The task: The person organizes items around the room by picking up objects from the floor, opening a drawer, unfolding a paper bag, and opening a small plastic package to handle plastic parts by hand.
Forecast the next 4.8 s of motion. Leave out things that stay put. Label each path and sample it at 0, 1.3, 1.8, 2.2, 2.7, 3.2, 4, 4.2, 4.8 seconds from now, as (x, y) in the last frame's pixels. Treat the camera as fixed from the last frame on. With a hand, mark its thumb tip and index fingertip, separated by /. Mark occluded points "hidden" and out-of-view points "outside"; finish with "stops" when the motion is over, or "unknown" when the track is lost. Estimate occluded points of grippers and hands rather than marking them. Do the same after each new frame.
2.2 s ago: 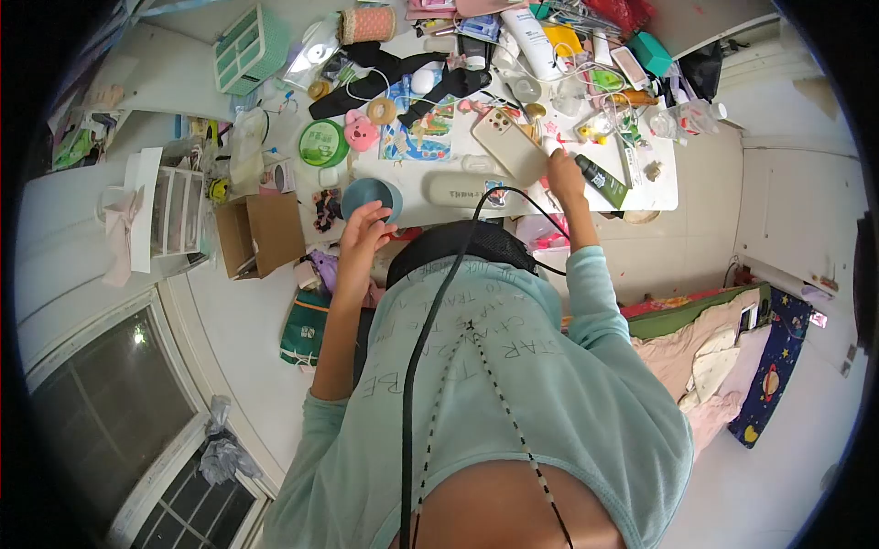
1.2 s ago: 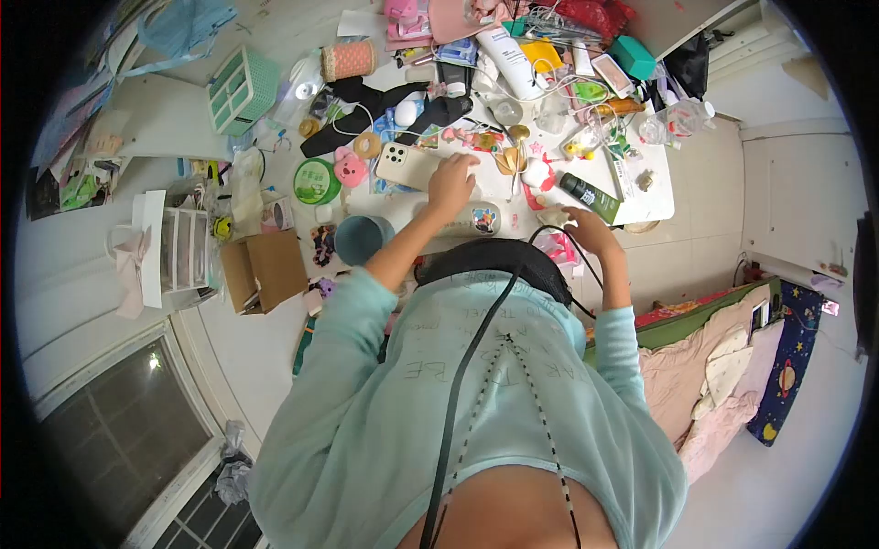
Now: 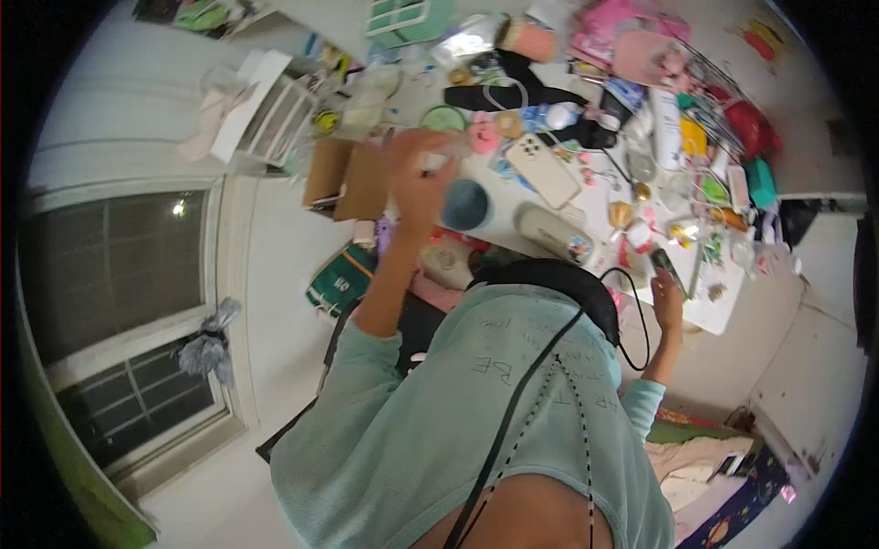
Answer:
small pale green packet: (626, 280) (626, 280) (626, 280) (626, 280) (630, 280) (633, 279) (682, 294) (665, 263) (659, 255)
left hand: (451, 162)/(444, 145) (584, 175)/(590, 166) (575, 182)/(585, 172) (600, 195)/(611, 190) (614, 188)/(619, 186) (617, 184)/(621, 181) (630, 211)/(630, 207) (639, 253)/(644, 249) (646, 265)/(645, 257)
right hand: (654, 281)/(657, 270) (651, 355)/(656, 348) (662, 316)/(666, 306) (634, 266)/(636, 264) (637, 257)/(636, 258) (640, 292)/(641, 286) (677, 298)/(687, 300) (662, 270)/(666, 271) (657, 269)/(655, 269)

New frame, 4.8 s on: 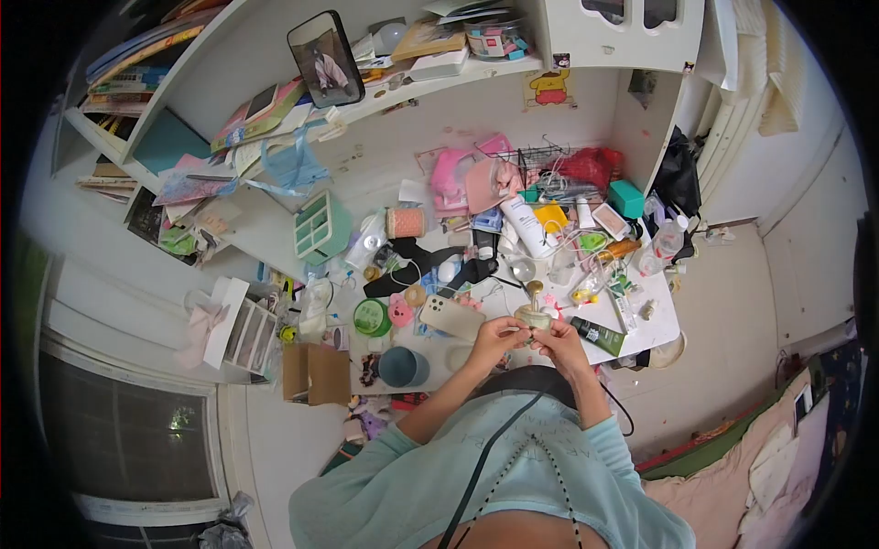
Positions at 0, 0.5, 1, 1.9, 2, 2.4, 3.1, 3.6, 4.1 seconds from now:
small pale green packet: (533, 320) (534, 305) (380, 71) hidden hidden hidden hidden hidden hidden
slim white and green box: (624, 307) (624, 307) (624, 307) (624, 307) (624, 307) (624, 307) (623, 309) (603, 312) (603, 312)
left hand: (526, 333)/(526, 328) (529, 317)/(521, 296) (383, 83)/(379, 74) (386, 83)/(382, 73) (385, 84)/(381, 74) (387, 99)/(371, 78) (432, 335)/(429, 321) (438, 351)/(438, 338) (440, 354)/(443, 342)
right hand: (536, 330)/(537, 331) (539, 322)/(535, 321) (581, 330)/(578, 318) (636, 359)/(630, 354) (633, 357)/(628, 352) (639, 309)/(635, 306) (637, 302)/(631, 294) (624, 327)/(618, 317) (626, 325)/(620, 314)

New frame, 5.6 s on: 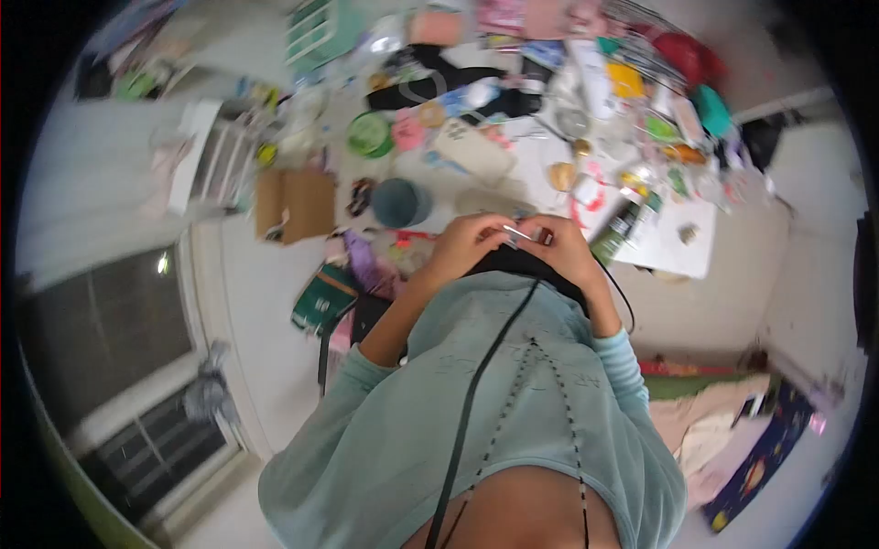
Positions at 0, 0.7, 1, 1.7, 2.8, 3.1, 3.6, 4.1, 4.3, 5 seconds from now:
clear plastic package: (635, 176) (635, 176) (635, 170) (590, 182) (595, 180) (600, 181) (596, 172) (579, 173) (563, 171) (559, 179)
white and yellow plastic stand: (633, 180) (633, 180) (632, 174) (589, 200) (595, 205) (605, 199) (606, 200) (595, 205) (588, 203) (574, 205)
left hand: (503, 237)/(509, 225) (282, 200)/(265, 196) (370, 206)/(364, 190) (579, 202)/(584, 188) (588, 215)/(593, 175) (592, 220)/(592, 169) (595, 219)/(602, 178) (590, 214)/(602, 168) (583, 212)/(604, 160) (541, 178)/(596, 170)
right hand: (523, 247)/(522, 233) (615, 195)/(624, 183) (614, 176)/(614, 170) (589, 237)/(587, 227) (598, 238)/(612, 219) (616, 235)/(626, 211) (621, 241)/(627, 220) (605, 256)/(612, 237) (591, 266)/(598, 245) (642, 262)/(648, 251)

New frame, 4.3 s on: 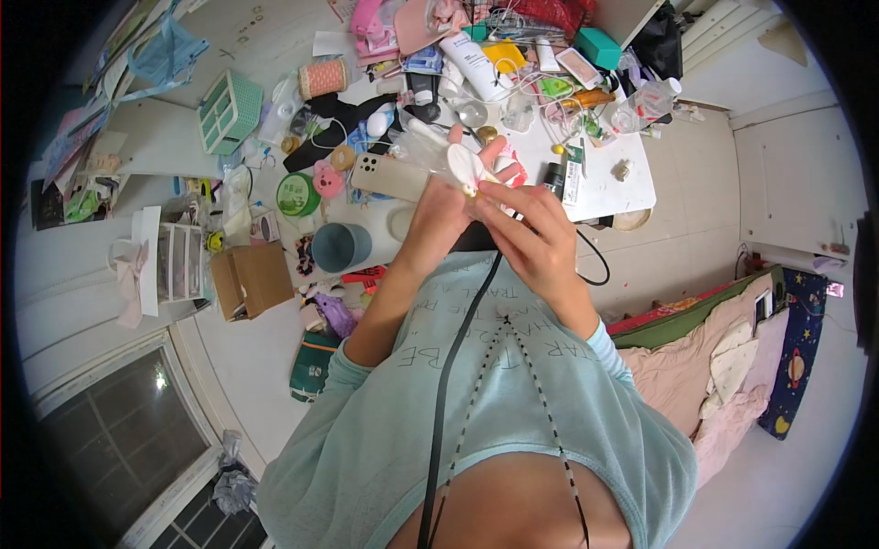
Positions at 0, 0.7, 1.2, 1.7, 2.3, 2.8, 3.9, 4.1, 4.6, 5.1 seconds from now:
clear plastic package: (444, 155) (446, 164) (436, 162) (479, 167) (486, 158) (507, 168) (487, 185) (482, 185) (496, 164) (485, 217)
white and yellow plastic stand: (466, 170) (458, 179) (444, 177) (465, 180) (467, 165) (487, 171) (484, 186) (473, 176) (479, 196) (486, 217)
left hand: (452, 177)/(466, 126) (411, 167)/(468, 140) (410, 168)/(454, 152) (478, 198)/(458, 147) (463, 181)/(442, 140) (435, 173)/(433, 154) (483, 175)/(485, 170) (485, 168)/(480, 154) (492, 172)/(477, 179) (461, 185)/(446, 210)
right hand: (497, 227)/(487, 202) (549, 202)/(547, 188) (531, 178)/(535, 156) (500, 172)/(504, 134) (539, 157)/(535, 158) (556, 168)/(563, 181) (504, 185)/(508, 174) (506, 181)/(508, 176) (496, 188)/(503, 184) (528, 198)/(527, 218)

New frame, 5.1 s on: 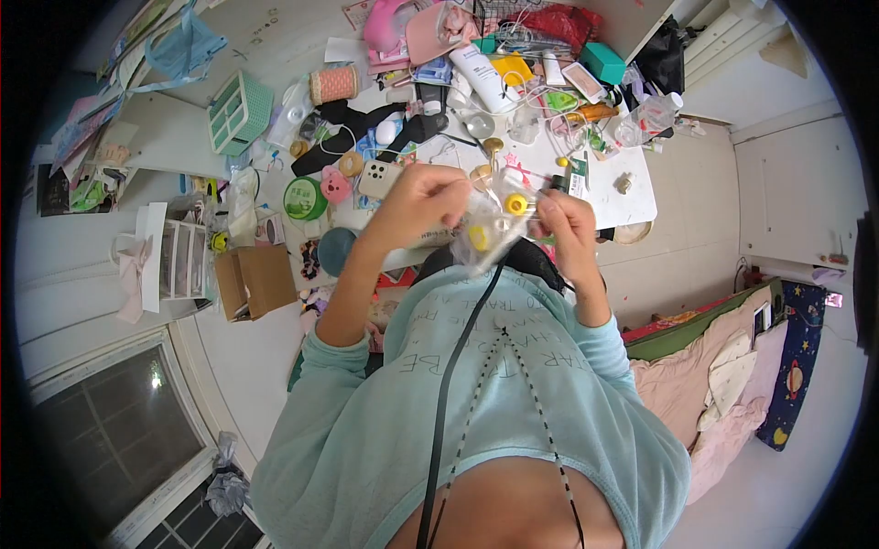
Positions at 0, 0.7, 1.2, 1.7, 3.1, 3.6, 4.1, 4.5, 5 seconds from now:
clear plastic package: (494, 222) (504, 194) (510, 210) (523, 193) (510, 191) (498, 189) (480, 189) stops
white and yellow plastic stand: (496, 222) (505, 198) (503, 215) (521, 192) (517, 176) (502, 187) (484, 190) stops
left hand: (473, 191)/(457, 215) (501, 194)/(503, 175) (479, 188)/(493, 178) (500, 201)/(505, 187) (490, 193)/(507, 183) (456, 170)/(479, 168) (458, 162)/(480, 164) (440, 173)/(475, 146) (461, 203)/(482, 205)
right hand: (536, 205)/(535, 225) (501, 215)/(501, 221) (536, 210)/(526, 236) (514, 213)/(510, 226) (516, 207)/(516, 173) (517, 200)/(519, 162) (496, 221)/(494, 204) (496, 197)/(506, 174) (474, 205)/(486, 162)

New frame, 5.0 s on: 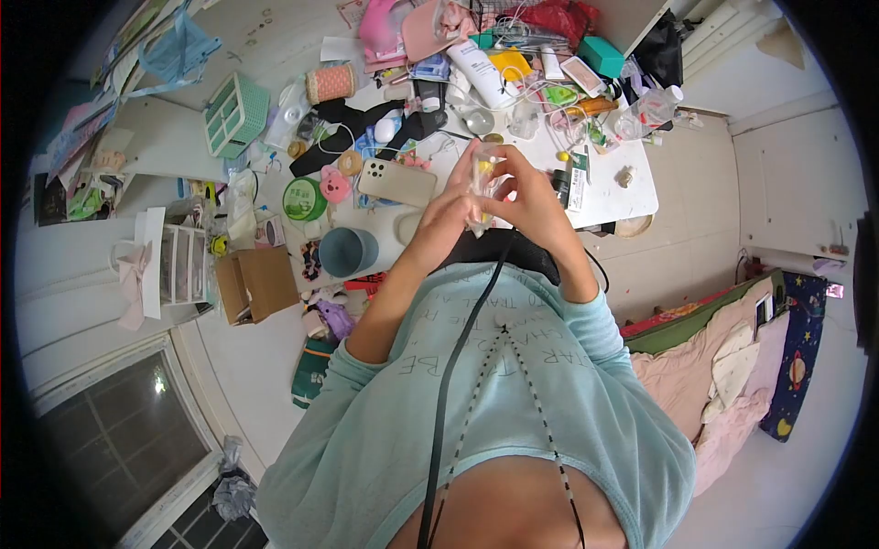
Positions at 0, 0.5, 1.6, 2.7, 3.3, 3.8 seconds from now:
clear plastic package: (481, 187) (495, 199) (515, 180) (458, 162) stops
white and yellow plastic stand: (482, 183) (498, 200) (529, 207) (603, 193) (537, 243) (578, 233)
left hand: (465, 200)/(487, 202) (471, 183)/(475, 157) (492, 142)/(510, 147) (549, 192)/(548, 162) (496, 240)/(504, 205) (444, 205)/(443, 190)
right hand: (478, 201)/(489, 158) (486, 204)/(481, 178) (507, 207)/(510, 208) (607, 196)/(591, 197) (548, 224)/(526, 242) (593, 222)/(573, 226)

